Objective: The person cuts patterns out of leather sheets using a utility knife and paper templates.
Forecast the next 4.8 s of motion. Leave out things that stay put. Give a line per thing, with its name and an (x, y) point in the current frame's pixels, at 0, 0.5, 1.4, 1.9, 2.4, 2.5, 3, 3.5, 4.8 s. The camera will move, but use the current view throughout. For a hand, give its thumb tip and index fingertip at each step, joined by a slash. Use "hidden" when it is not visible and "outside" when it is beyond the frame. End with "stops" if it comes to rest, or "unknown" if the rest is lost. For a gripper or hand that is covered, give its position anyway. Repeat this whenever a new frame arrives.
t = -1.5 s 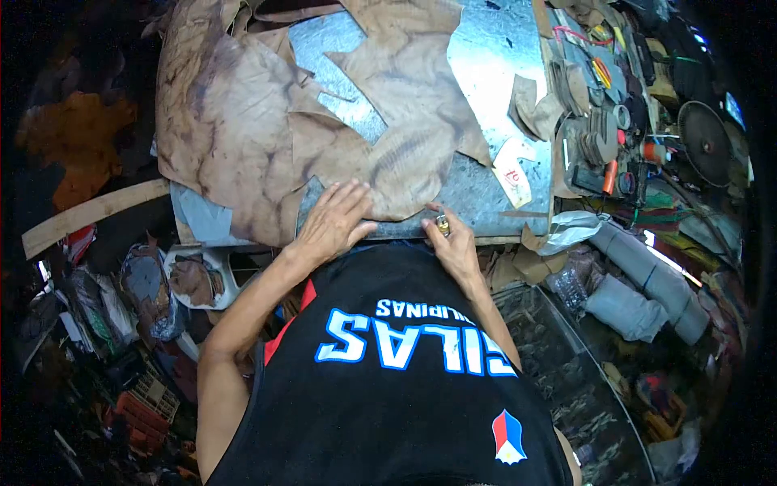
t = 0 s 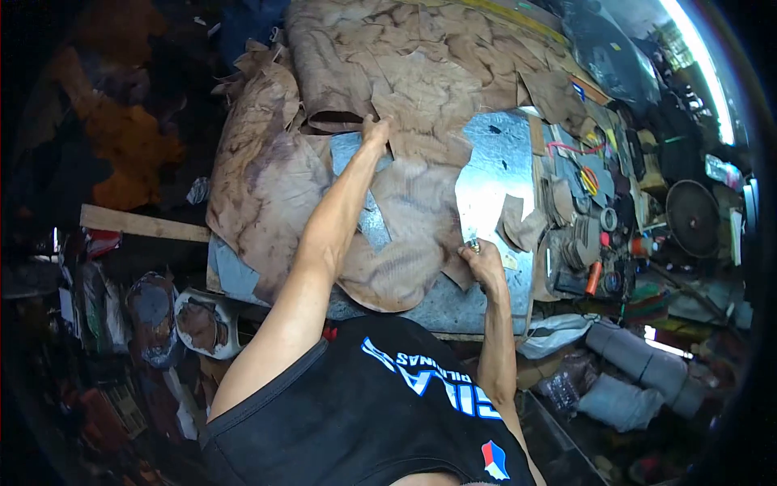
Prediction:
brown leather offcut: (419, 200) (422, 161) (271, 233) (288, 200) stops
large partly rolled brown leather hide: (413, 55) (413, 55) (413, 55) (413, 55) (413, 55) (413, 55) (413, 57) (414, 160) (419, 167)
utility knife: (472, 247) (501, 240) (338, 274) (352, 281) (463, 182) (466, 156) (452, 119) (387, 321) (521, 136)
left hand: (393, 116)/(389, 115) (388, 48)/(387, 47) (201, 185)/(189, 179) (194, 178)/(173, 175) (403, 177)/(385, 155) (404, 174)/(386, 152) (404, 171)/(385, 152) (356, 186)/(346, 178) (345, 222)/(346, 218)
right hand: (463, 251)/(468, 252) (482, 234)/(485, 217) (335, 287)/(334, 281) (348, 294)/(347, 274) (457, 184)/(457, 181) (459, 157)/(465, 152) (455, 124)/(458, 124) (386, 323)/(386, 312) (527, 147)/(520, 138)

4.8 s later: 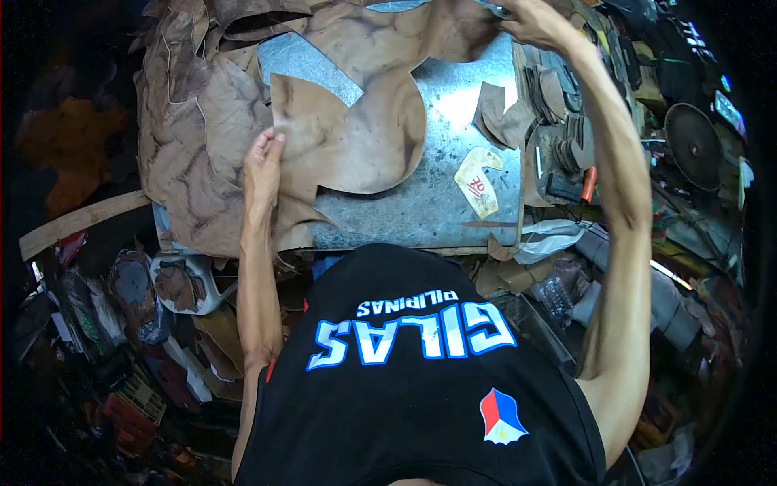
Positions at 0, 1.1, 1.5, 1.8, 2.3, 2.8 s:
large partly rolled brown leather hide: (364, 55) (367, 100) (362, 88) (387, 57) (385, 58) (361, 59)
utility knife: (498, 11) (473, 269) (466, 278) (469, 222) (475, 226) (475, 225)
left hand: (280, 137)/(283, 131) (327, 64)/(307, 49) (341, 40)/(336, 35) outside (341, 57)/(334, 33) unknown
right hand: (507, 24)/(498, 13) (459, 264)/(459, 261) (452, 272)/(451, 271) (455, 221)/(457, 219) (462, 224)/(464, 222) (461, 223)/(461, 228)

